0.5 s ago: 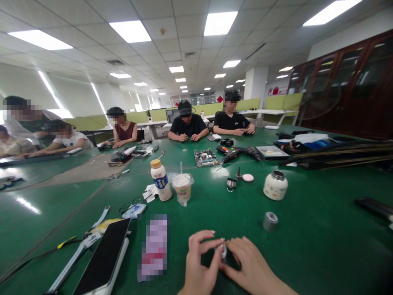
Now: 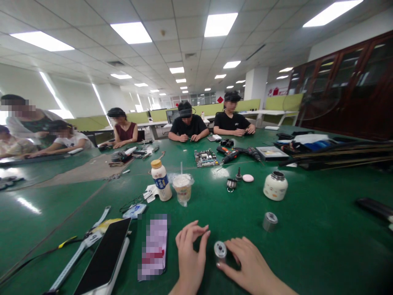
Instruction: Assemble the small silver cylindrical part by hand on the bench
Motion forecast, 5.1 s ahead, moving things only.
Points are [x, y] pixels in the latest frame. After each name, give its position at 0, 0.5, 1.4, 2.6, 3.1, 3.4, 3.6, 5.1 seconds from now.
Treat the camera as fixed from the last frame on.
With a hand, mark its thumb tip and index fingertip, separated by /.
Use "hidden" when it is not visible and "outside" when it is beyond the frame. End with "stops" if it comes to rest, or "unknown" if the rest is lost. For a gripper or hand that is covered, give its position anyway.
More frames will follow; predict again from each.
left hand: [207, 236]/[206, 235] [218, 247]/[214, 242] [214, 240]/[208, 237] [218, 253]/[221, 238] [218, 249]/[218, 242] [205, 239]/[207, 241] [205, 236]/[205, 243] [206, 238]/[206, 234]

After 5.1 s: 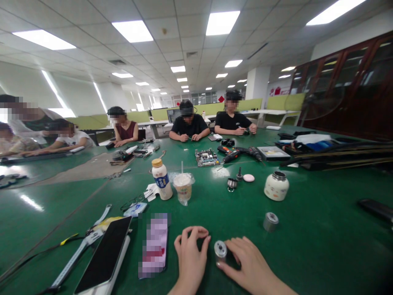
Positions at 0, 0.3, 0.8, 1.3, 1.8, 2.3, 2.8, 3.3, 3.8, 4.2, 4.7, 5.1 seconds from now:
left hand: [207, 237]/[206, 233] [209, 237]/[208, 236] [216, 247]/[215, 243] [215, 246]/[214, 244] [207, 236]/[206, 236] [217, 245]/[215, 247] [216, 248]/[217, 244] [205, 235]/[203, 236] [206, 235]/[205, 240] [216, 245]/[213, 248] [217, 250]/[219, 243] [214, 246]/[214, 244]

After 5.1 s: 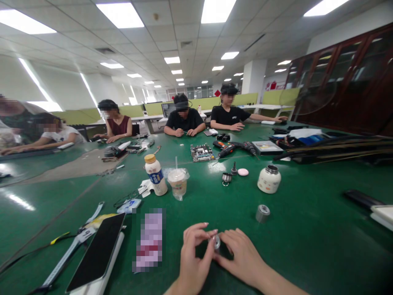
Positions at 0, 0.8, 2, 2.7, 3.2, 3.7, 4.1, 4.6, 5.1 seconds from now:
left hand: [208, 238]/[208, 236] [209, 241]/[209, 243] [209, 236]/[206, 240] [206, 233]/[204, 233] [210, 240]/[209, 239] [209, 239]/[210, 241] [201, 230]/[202, 229] [209, 239]/[206, 237] [208, 242]/[205, 231]

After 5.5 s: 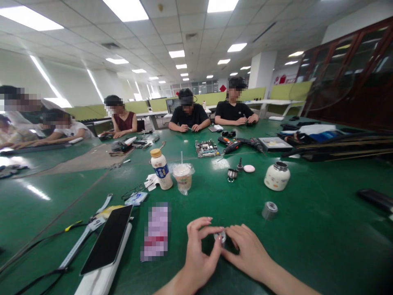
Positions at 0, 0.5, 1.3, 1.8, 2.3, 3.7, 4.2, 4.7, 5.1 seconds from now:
left hand: [216, 237]/[215, 226] [211, 235]/[204, 221] [205, 222]/[203, 218] [211, 231]/[212, 233] [219, 238]/[217, 229] [206, 224]/[206, 215] [219, 236]/[219, 221] [216, 235]/[218, 223] [216, 239]/[221, 226]

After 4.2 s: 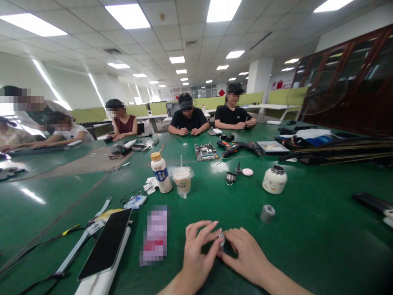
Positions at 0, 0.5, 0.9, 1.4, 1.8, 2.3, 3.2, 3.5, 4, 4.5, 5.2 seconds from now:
left hand: [218, 239]/[218, 224] [215, 238]/[217, 226] [216, 242]/[220, 229] [215, 241]/[215, 235] [217, 242]/[218, 231] [216, 240]/[218, 230] [205, 225]/[205, 219] [205, 225]/[205, 220] [217, 237]/[215, 230] [214, 242]/[214, 229] [216, 242]/[216, 233]

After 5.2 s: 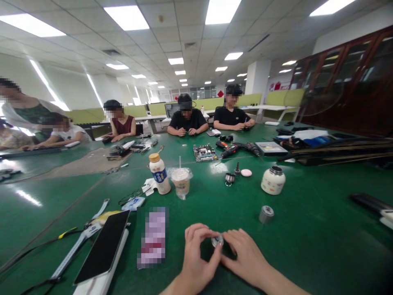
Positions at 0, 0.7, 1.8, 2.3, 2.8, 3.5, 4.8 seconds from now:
left hand: [215, 244]/[214, 235] [215, 245]/[216, 236] [203, 224]/[201, 222] [214, 239]/[215, 230] [216, 239]/[215, 233] [204, 226]/[202, 223] [213, 241]/[210, 228]

